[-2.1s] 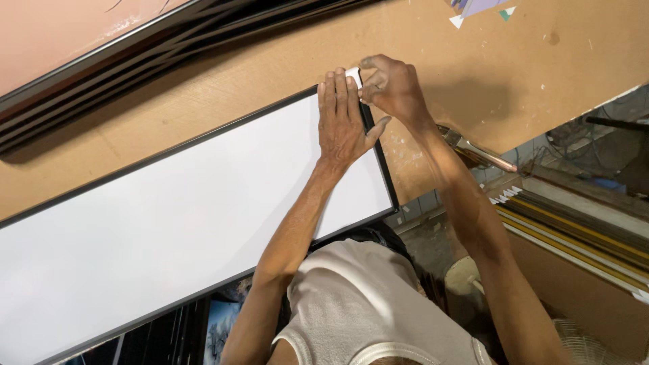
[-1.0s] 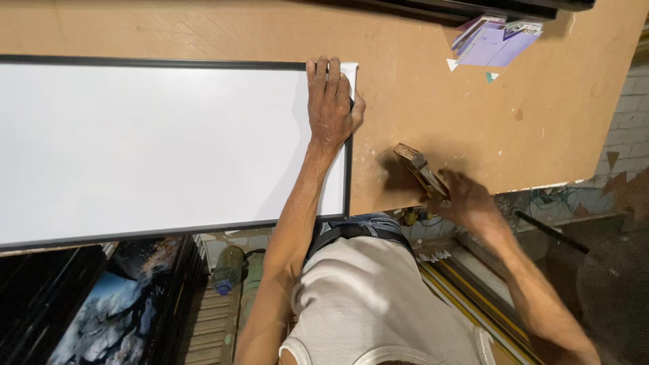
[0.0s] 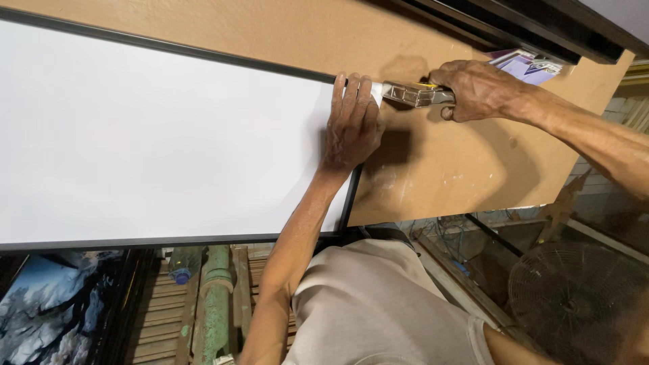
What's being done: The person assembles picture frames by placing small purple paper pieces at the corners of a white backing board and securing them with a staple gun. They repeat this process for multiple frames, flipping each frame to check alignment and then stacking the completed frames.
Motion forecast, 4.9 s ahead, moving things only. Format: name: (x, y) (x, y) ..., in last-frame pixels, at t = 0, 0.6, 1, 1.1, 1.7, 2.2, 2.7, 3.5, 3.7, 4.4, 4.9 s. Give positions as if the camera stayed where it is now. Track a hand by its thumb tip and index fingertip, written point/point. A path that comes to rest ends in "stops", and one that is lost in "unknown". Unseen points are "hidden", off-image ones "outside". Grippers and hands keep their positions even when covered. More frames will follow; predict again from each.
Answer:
black-edged picture frame with white backing: (177, 147) (177, 147) (177, 147) (177, 147) (180, 135) (152, 145) (316, 201) stops
metal staple gun with yellow grip: (418, 94) (409, 93) (461, 125) (473, 133) (486, 153) stops
notched purple paper corner piece: hidden hidden hidden hidden (490, 56) (541, 134) (385, 214) (354, 191) (352, 187) (426, 139) (485, 61)
left hand: (371, 111)/(370, 97) (369, 108)/(370, 102) (367, 122)/(356, 92) (346, 160)/(333, 127) (286, 200)/(289, 197) (305, 201)/(302, 197) (362, 230)/(356, 215) (345, 223)/(346, 214) (341, 221)/(343, 211) (399, 197)/(385, 177) (378, 195)/(375, 184)
right hand: (452, 110)/(443, 93) (426, 100)/(430, 82) (451, 146)/(462, 128) (459, 149)/(468, 132) (473, 60)/(517, 52) (542, 141)/(568, 117) (419, 210)/(394, 200) (372, 181)/(372, 178) (370, 178)/(373, 178) (462, 127)/(463, 134) (532, 63)/(527, 72)

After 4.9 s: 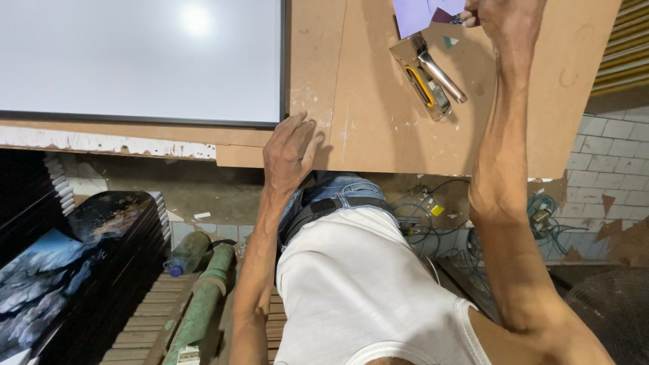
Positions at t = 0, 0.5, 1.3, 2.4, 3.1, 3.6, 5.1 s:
notched purple paper corner piece: (438, 8) (453, 12) (303, 145) (291, 131) (291, 127) (291, 127) (289, 133)
notched purple paper corner piece: (411, 20) (425, 41) stops
left hand: (317, 138)/(311, 122) (325, 135)/(323, 119) (293, 176)/(291, 163) (273, 153)/(269, 138) (272, 150)/(269, 137) (277, 151)/(273, 136) (272, 149)/(289, 136)
right hand: (488, 2)/(485, 13) outside/(502, 13) (328, 136)/(328, 128) (312, 114)/(314, 107) (311, 111)/(313, 104) (310, 116)/(311, 105) (297, 143)/(300, 144)

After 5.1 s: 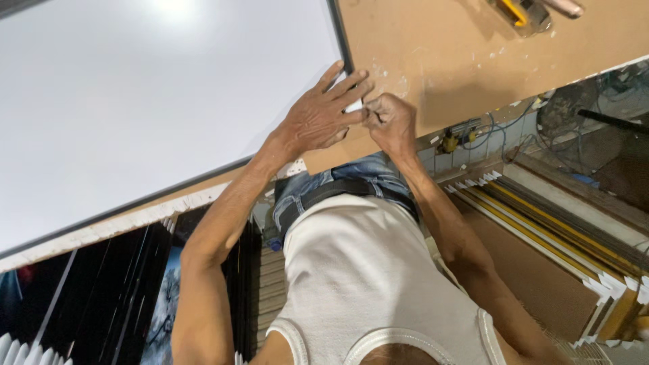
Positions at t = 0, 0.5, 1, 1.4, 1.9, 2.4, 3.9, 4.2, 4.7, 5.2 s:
black-edged picture frame with white backing: (157, 96) (157, 96) (157, 96) (157, 96) (157, 96) (157, 96) (157, 96) (132, 117) (144, 111) (65, 193)
metal staple gun with yellow grip: (527, 13) outside (458, 59) (398, 129) (389, 130) (476, 52) (454, 77) (473, 57) stops
notched purple paper corner piece: (354, 105) (352, 111) (371, 117) (377, 117) (378, 120) hidden (378, 97) (369, 97) stops
left hand: (344, 130)/(359, 112) (346, 128)/(351, 125) (353, 136)/(366, 120) (363, 128)/(370, 121) (362, 128)/(371, 116) (357, 117)/(363, 111) (353, 115)/(359, 104) (243, 143)/(228, 146) (229, 158)/(208, 167) (128, 231)/(144, 197)
right hand: (363, 110)/(366, 111) (514, 28)/outside (488, 98)/(482, 71) (438, 150)/(427, 126) (407, 139)/(408, 124) (475, 77)/(498, 69) (460, 109)/(479, 92) outside (146, 35)/outside (151, 150)/(152, 124)

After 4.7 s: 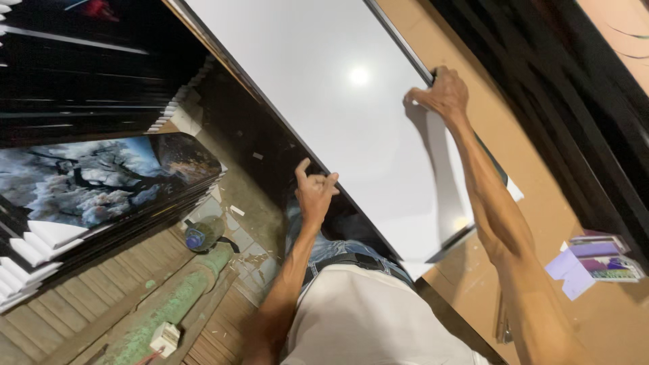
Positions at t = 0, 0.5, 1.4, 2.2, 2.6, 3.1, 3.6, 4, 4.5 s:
black-edged picture frame with white backing: (350, 106) (331, 77) (362, 111) (410, 151) (442, 150) (472, 151) stops
notched purple paper corner piece: (570, 274) (570, 274) (570, 274) (567, 288) (568, 288) (578, 285) (559, 226) (532, 217) (515, 219)
left hand: (336, 176)/(313, 161) (271, 120)/(292, 123) (384, 46)/(374, 15) (479, 191)/(486, 180) (486, 224)/(496, 216) (513, 268)/(531, 262) (530, 203)/(525, 204) (507, 194)/(502, 189) (487, 198)/(481, 194)
right hand: (407, 100)/(432, 79) (454, 143)/(468, 139) (389, 246)/(380, 234) (527, 280)/(558, 302) (539, 282)/(557, 298) (541, 278)/(567, 286) (539, 234)/(549, 235) (507, 230)/(507, 231) (482, 232)/(485, 229)

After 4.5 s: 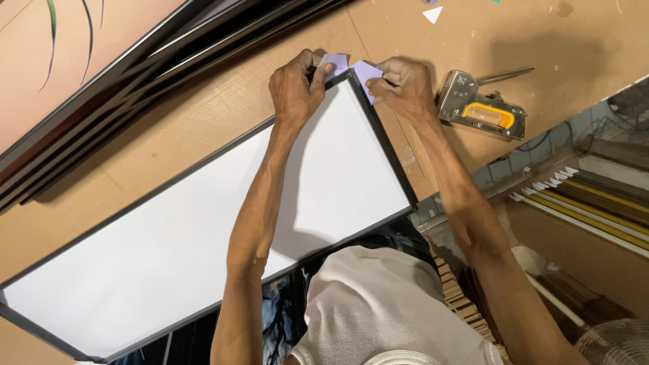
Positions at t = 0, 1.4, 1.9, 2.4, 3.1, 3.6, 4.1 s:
metal staple gun with yellow grip: (483, 105) (483, 105) (471, 110) (471, 116) (383, 48) (374, 52) (399, 59)
notched purple paper corner piece: (351, 71) (351, 70) (347, 64) (354, 61) (355, 62) (355, 62) (348, 51)
left hand: (328, 65)/(322, 69) (373, 102)/(349, 67) (361, 82)/(342, 64) (369, 76)/(350, 61) (372, 76)/(352, 63) (370, 74)/(355, 63) (365, 66)/(343, 54)
right hand: (372, 82)/(370, 72) (379, 91)/(382, 83) (462, 81)/(452, 50) (505, 131)/(497, 98) (456, 22)/(442, 10) (439, 25)/(433, 3) (441, 43)/(437, 14)

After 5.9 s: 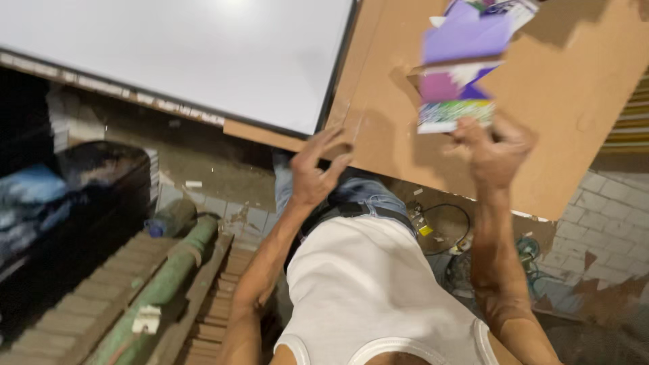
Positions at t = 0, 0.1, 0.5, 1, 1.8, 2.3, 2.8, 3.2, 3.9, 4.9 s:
metal staple gun with yellow grip: (416, 79) (416, 79) (416, 79) (416, 79) (416, 79) (416, 79) (416, 79) (416, 79) (416, 79) (362, 171)
purple paper piece with colourful print: (458, 86) (380, 122) (339, 163) (319, 152) (308, 141) (309, 140) (314, 135) (306, 127) (308, 125) (313, 136)
left hand: (344, 156)/(337, 135) (356, 157)/(352, 140) (332, 202)/(321, 177) (310, 180)/(311, 166) (298, 157)/(296, 147) (298, 156)/(296, 147) (300, 154)/(299, 146) (302, 152)/(300, 142) (305, 147)/(309, 128) (300, 162)/(310, 160)
right hand: (456, 121)/(454, 123) (408, 147)/(408, 144) (365, 151)/(361, 150) (350, 145)/(352, 146) (334, 126)/(339, 130) (333, 127)/(340, 130) (339, 140)/(334, 126) (320, 127)/(328, 127) (319, 151)/(325, 148) (382, 220)/(385, 194)

